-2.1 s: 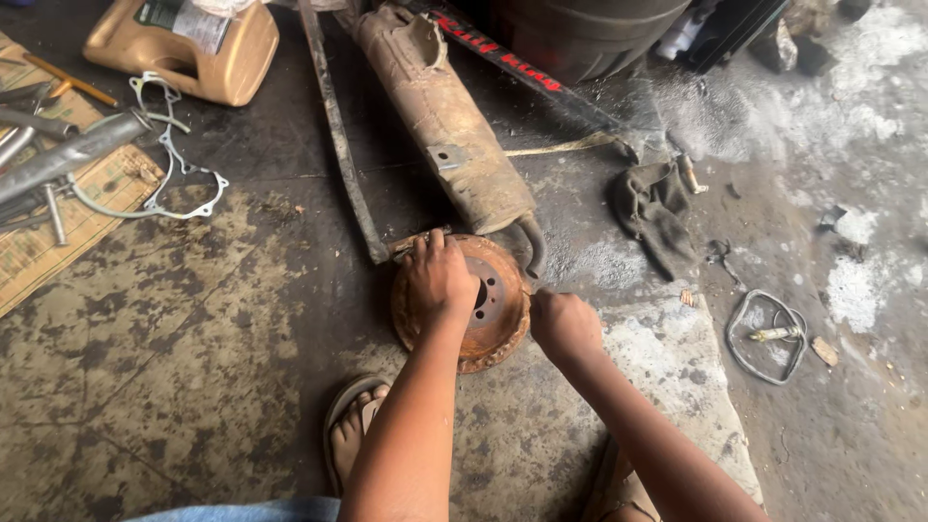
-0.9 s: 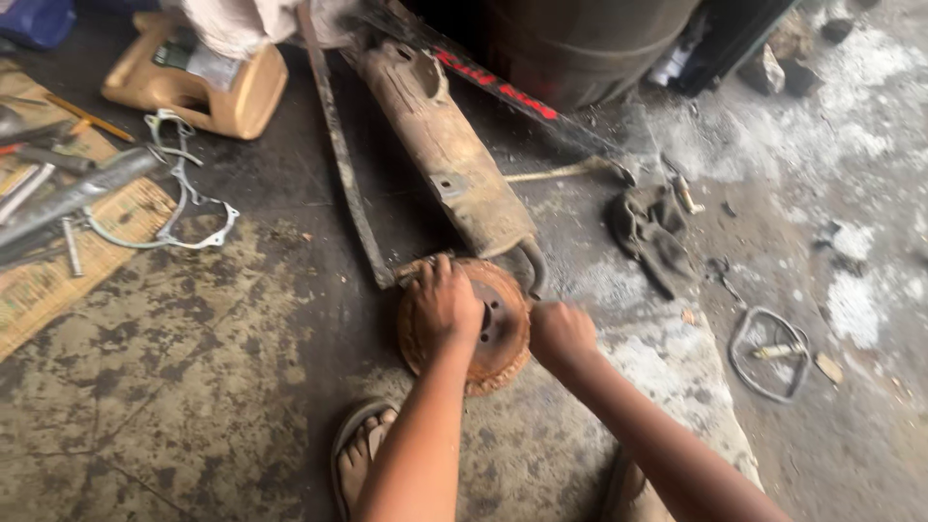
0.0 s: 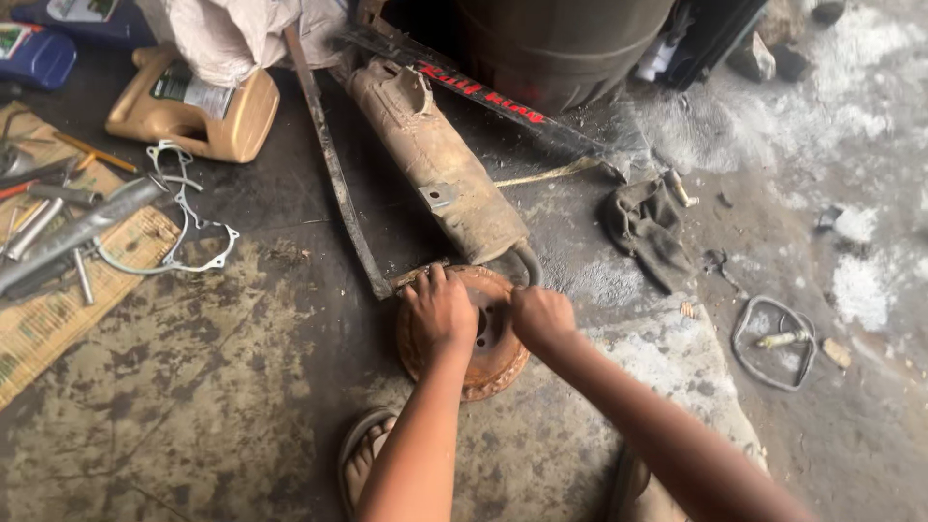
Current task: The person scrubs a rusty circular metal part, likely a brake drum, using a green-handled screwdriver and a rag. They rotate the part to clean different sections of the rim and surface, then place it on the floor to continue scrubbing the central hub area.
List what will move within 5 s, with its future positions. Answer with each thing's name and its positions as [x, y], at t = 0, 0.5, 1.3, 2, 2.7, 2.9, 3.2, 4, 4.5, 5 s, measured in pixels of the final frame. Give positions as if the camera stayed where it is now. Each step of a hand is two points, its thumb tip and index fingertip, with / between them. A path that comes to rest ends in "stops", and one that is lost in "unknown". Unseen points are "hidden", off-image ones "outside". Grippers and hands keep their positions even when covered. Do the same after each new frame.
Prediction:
small screwdriver: [516, 291] [514, 292] [558, 272] [538, 341] [533, 331] [534, 358] [532, 360] [523, 308] [528, 315] [520, 295]
left hand: [454, 297]/[450, 285] [455, 290]/[448, 284] [473, 298]/[468, 284] [456, 311]/[440, 282] [459, 313]/[443, 285] [463, 313]/[442, 280] [463, 312]/[439, 281] [455, 303]/[438, 281] [461, 303]/[438, 275] [466, 306]/[440, 278]
right hand: [527, 313]/[526, 311] [522, 308]/[525, 311] [561, 283]/[554, 272] [538, 344]/[546, 356] [533, 344]/[537, 356] [527, 356]/[533, 360] [524, 354]/[528, 358] [532, 332]/[537, 334] [525, 321]/[531, 332] [515, 314]/[527, 322]

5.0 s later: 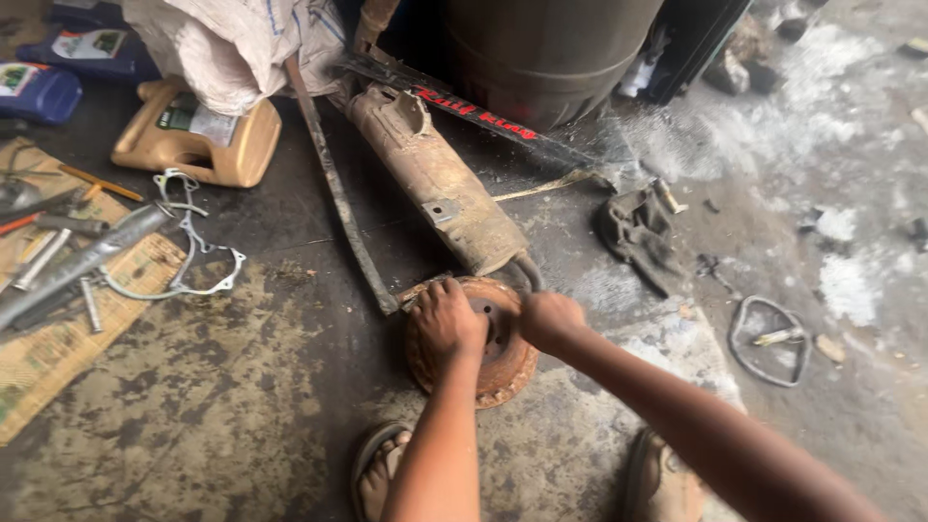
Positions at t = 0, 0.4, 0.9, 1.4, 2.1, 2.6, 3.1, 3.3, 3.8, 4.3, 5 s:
rusty brake drum: [473, 341] [473, 344] [474, 337] [470, 342] [476, 340] [478, 343] [482, 358] [477, 349] stops
small screwdriver: [526, 299] [536, 310] [519, 304] [527, 296] [528, 293] [562, 300] [572, 293] [563, 302] [549, 346] [549, 355] [546, 325]
left hand: [475, 312]/[448, 286] [467, 310]/[446, 286] [467, 308]/[453, 287] [457, 303]/[451, 289] [463, 303]/[452, 283] [470, 315]/[467, 285] [481, 326]/[502, 305] [470, 307]/[475, 276] [463, 319]/[435, 296] stops
right hand: [523, 318]/[535, 325] [534, 317]/[544, 333] [525, 314]/[534, 322] [526, 308]/[541, 319] [530, 303]/[536, 308] [557, 296]/[566, 307] [570, 294]/[581, 303] [561, 301]/[566, 309] [544, 346]/[557, 359] [545, 349]/[573, 370] [550, 333]/[572, 351]

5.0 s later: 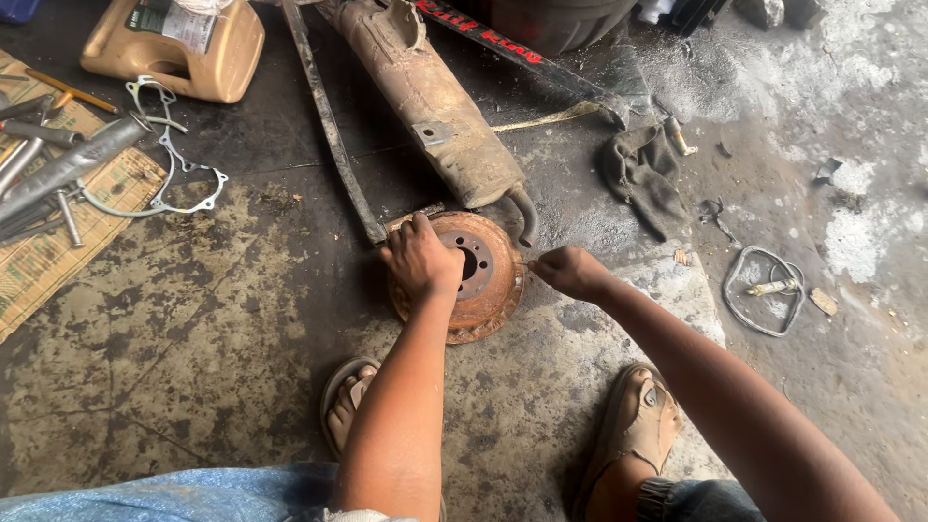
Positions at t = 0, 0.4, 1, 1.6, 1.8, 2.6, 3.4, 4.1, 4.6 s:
rusty brake drum: [455, 277] [457, 277] [474, 314] [442, 275] [446, 269] stops
small screwdriver: [531, 264] [533, 278] [556, 259] [539, 265] [529, 275] [520, 299] [517, 302] [517, 302] [516, 236]
left hand: [449, 257]/[421, 220] [447, 251]/[421, 216] [466, 286]/[455, 254] [437, 242]/[436, 227] [434, 249]/[421, 232] [443, 250]/[419, 221] stops
right hand: [534, 272]/[555, 292] [532, 280]/[550, 297] [552, 255]/[572, 279] [545, 261]/[545, 277] [527, 276]/[536, 294] [521, 296]/[530, 316] [514, 295]/[528, 317] [521, 303]/[526, 311] [511, 236]/[510, 241]

